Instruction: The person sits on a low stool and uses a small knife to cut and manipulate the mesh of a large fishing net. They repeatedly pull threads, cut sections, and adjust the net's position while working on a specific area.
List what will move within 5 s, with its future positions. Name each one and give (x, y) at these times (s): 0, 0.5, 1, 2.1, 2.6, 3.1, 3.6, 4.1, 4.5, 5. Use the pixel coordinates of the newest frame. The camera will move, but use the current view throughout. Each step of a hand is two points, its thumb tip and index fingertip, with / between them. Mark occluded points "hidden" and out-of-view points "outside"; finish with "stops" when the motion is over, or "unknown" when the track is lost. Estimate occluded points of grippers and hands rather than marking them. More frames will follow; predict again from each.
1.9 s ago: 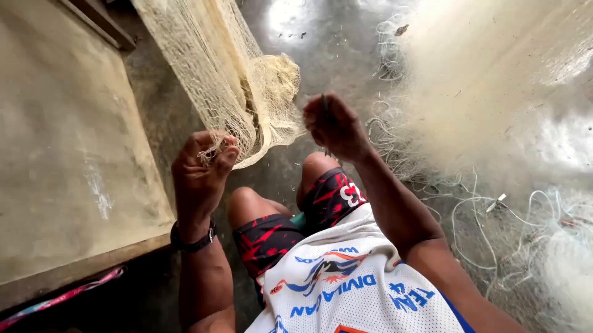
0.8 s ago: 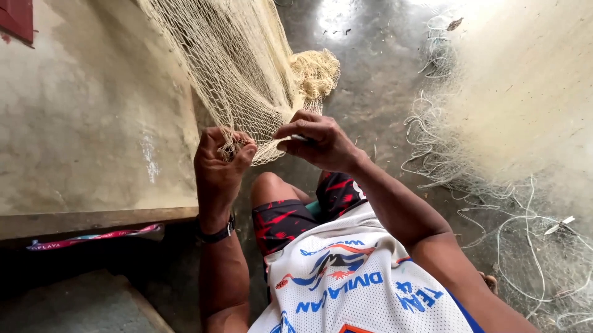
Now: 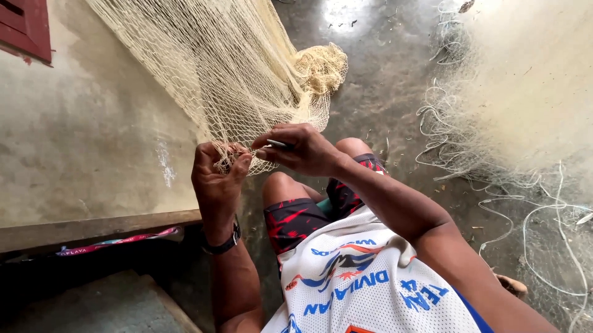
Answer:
beige fishing net: (246, 69) (244, 71) (243, 72) (241, 76) (238, 77) (230, 85) (234, 106) (244, 108) stops
small dark knife-like netting tool: (280, 144) (274, 138) (274, 139) (265, 151) (266, 150) (283, 141) (309, 131) (319, 136) (323, 133) (325, 133)
left hand: (246, 156)/(228, 151) (248, 159)/(231, 156) (240, 157)/(221, 156) (229, 163)/(243, 161) (228, 172)/(241, 155) (220, 176)/(235, 156) (231, 173)/(245, 158) (243, 172)/(255, 159) (243, 170)/(256, 158) (237, 169)/(252, 160)
right hand: (259, 153)/(252, 147) (251, 150)/(246, 151) (254, 147)/(254, 150) (247, 154)/(249, 155) (248, 155)/(247, 154) (266, 153)/(261, 137) (289, 136)/(284, 135) (297, 137)/(294, 137) (304, 134)/(300, 137) (305, 132)/(301, 134)

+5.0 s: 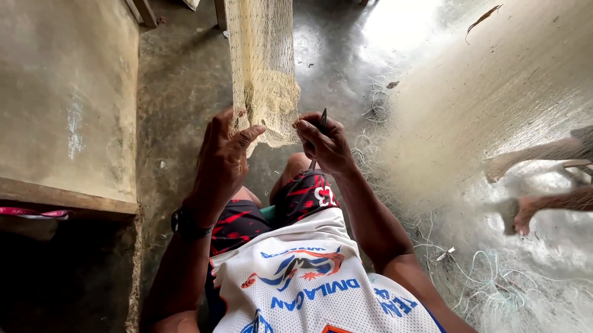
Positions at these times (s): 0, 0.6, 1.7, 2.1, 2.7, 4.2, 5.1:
beige fishing net: (263, 76) (266, 76) (265, 78) (266, 70) (266, 73) (275, 78) (277, 85)
small dark knife-like netting tool: (321, 130) (322, 130) (323, 130) (322, 129) (321, 128) (320, 114) (323, 115)
left hand: (245, 133)/(266, 127) (246, 132)/(268, 125) (245, 134)/(265, 126) (248, 135)/(266, 124) (244, 133)/(270, 125) (244, 124)/(268, 107) (268, 132)/(260, 111)

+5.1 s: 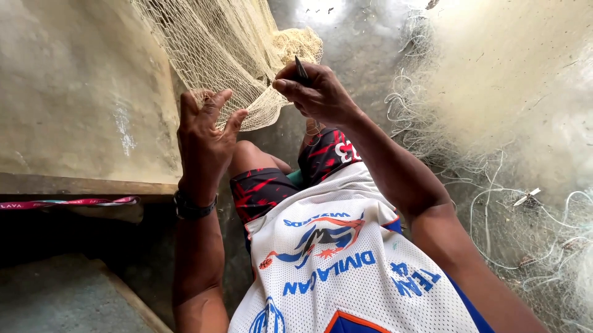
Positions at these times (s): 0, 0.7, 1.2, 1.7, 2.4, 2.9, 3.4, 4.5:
beige fishing net: (239, 56) (233, 60) (229, 60) (220, 60) (217, 71) (207, 87) (211, 86) (212, 106)
small dark knife-like netting tool: (303, 76) (298, 74) (277, 96) (232, 115) (240, 108) (252, 114) (253, 113) (257, 110)
left hand: (245, 111)/(229, 90) (221, 116)/(232, 103) (212, 124)/(222, 109) (201, 130)/(208, 115) (197, 131)/(205, 110) (197, 136)/(207, 115) (204, 134)/(213, 112) (214, 146)/(217, 122)
right hand: (277, 83)/(280, 91) (273, 85)/(273, 83) (274, 100)/(253, 89) (222, 117)/(212, 112) (222, 119)/(221, 118) (234, 133)/(226, 121) (233, 124)/(233, 125) (237, 129)/(240, 128)

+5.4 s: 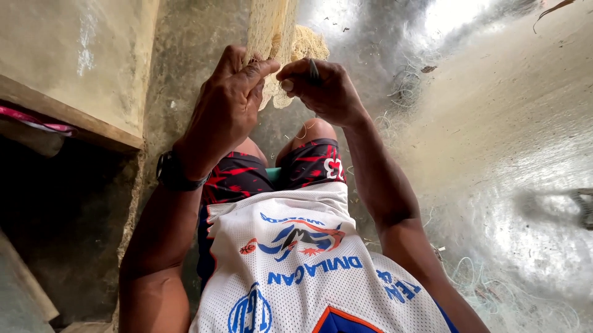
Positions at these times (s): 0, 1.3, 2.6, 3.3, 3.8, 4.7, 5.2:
beige fishing net: (276, 37) (298, 5) outside outside outside (286, 12) (288, 10)
small dark knife-like netting tool: (314, 71) (309, 65) (263, 84) (328, 14) outside (265, 73) (282, 70)
left hand: (264, 80)/(278, 61) (257, 71)/(263, 56) (270, 85)/(260, 73) (251, 78)/(248, 66) (240, 79)/(228, 76) (244, 77)/(237, 69) (233, 74)/(228, 67)
right hand: (285, 83)/(282, 79) (310, 77)/(292, 61) (275, 88)/(270, 61) (319, 28)/(327, 16) (313, 9)/outside (249, 95)/(241, 77) (262, 81)/(259, 75)

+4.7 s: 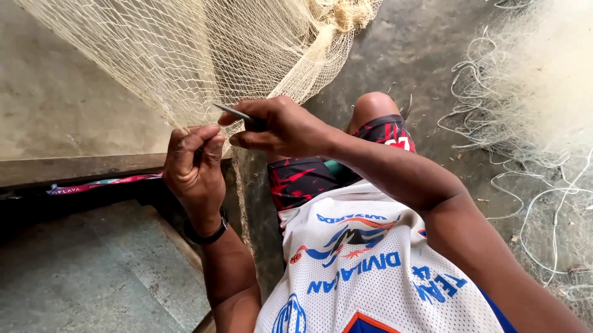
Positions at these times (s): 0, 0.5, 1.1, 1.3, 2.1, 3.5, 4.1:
beige fishing net: (236, 51) (235, 50) (236, 54) (235, 54) (235, 58) (254, 52) (311, 15)
small dark knife-like netting tool: (243, 116) (251, 110) (266, 111) (275, 125) (265, 131) (299, 123) (344, 116)
left hand: (222, 132)/(215, 126) (213, 133)/(209, 127) (225, 143)/(217, 132) (230, 145)/(223, 137) (234, 146)/(225, 142) (235, 131)/(223, 133) (262, 142)/(262, 135)
right hand: (234, 143)/(222, 130) (237, 130)/(231, 128) (254, 135)/(244, 120) (257, 159)/(249, 123) (252, 141)/(245, 139) (272, 137)/(268, 137) (315, 125)/(311, 125)

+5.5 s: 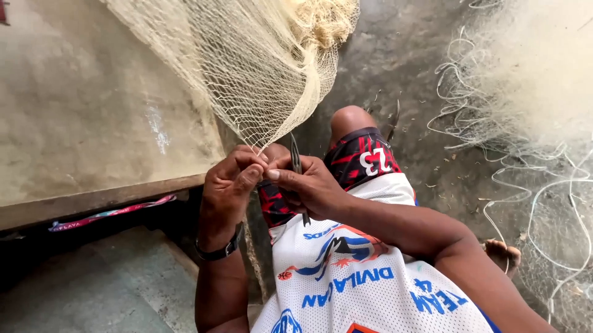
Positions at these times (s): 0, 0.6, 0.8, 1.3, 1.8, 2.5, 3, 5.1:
beige fishing net: (264, 60) (270, 88) (263, 98) (232, 117) (261, 64) (242, 55) (245, 56) (192, 77)
small dark knife-like netting tool: (298, 176) (311, 133) (308, 122) (309, 98) (270, 148) (158, 301) hidden (168, 23)
left hand: (257, 164)/(265, 166) (193, 227)/(202, 227) (185, 233)/(195, 233) (163, 257)/(173, 255) (165, 237)/(171, 233) (184, 175)/(185, 172) (184, 145)/(186, 146) (152, 158)/(156, 161)
right hand: (272, 174)/(269, 173) (284, 149)/(283, 144) (280, 140)/(281, 135) (282, 112)/(288, 115) (243, 165)/(236, 167) (187, 305)/(139, 278) outside (190, 56)/(170, 34)

